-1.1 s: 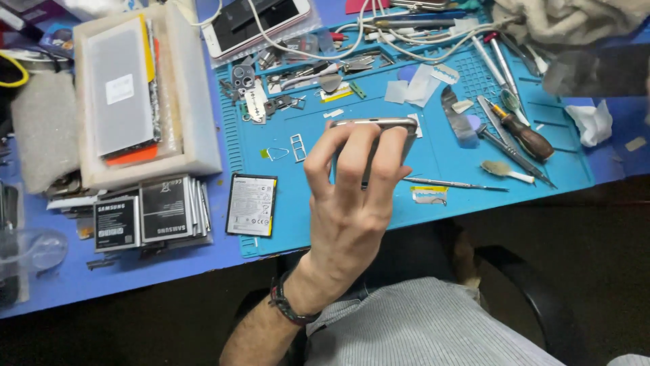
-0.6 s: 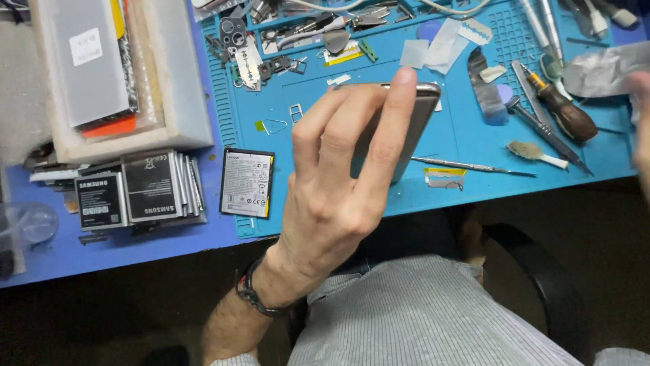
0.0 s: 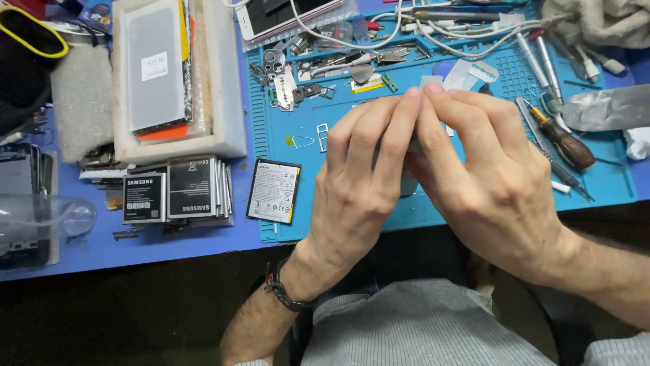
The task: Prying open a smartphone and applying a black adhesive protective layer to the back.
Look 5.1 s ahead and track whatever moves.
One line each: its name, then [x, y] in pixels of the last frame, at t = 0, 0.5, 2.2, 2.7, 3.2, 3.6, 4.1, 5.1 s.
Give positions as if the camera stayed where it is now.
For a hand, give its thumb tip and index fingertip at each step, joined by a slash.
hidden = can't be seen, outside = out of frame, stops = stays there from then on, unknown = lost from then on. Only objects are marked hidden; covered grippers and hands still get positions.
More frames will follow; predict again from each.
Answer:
silver smartphone: [404, 147] [404, 145] [415, 136] [415, 140] [417, 143] [423, 155] [436, 175] [441, 189]
thin metal pry tool: hidden hidden [593, 212] [550, 179] [513, 165] [477, 152] [510, 185] [538, 213]
left hand: [404, 124]/[413, 96] [390, 124]/[400, 102] [386, 132]/[406, 131] [398, 140]/[413, 143] [402, 147]/[415, 148] [402, 143]/[416, 146] [393, 147]/[416, 155] [404, 148]/[420, 158]
right hand: [413, 123]/[416, 92] [441, 134]/[416, 108] [569, 201]/[572, 215] [578, 194]/[544, 177] unknown

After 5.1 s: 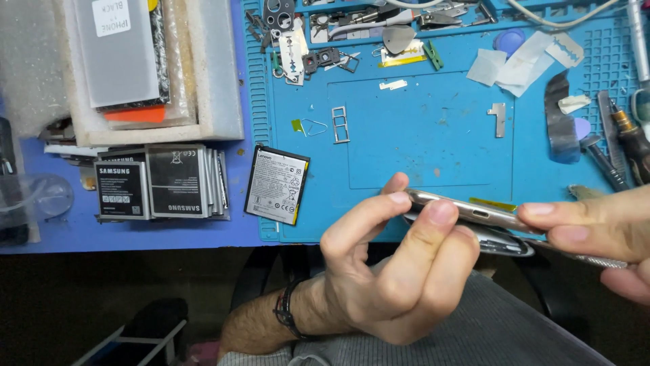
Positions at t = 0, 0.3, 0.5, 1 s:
silver smartphone: [471, 221] [478, 199] [474, 196] [481, 185]
thin metal pry tool: [581, 257] [602, 214] [573, 218] [594, 190]
left hand: [444, 205]/[466, 225] [438, 186]/[470, 216] [433, 185]/[468, 213] [433, 179]/[468, 208]
right hand: [603, 272]/[538, 210] [630, 211]/[572, 177] [607, 215]/[570, 202] [614, 187]/[558, 175]

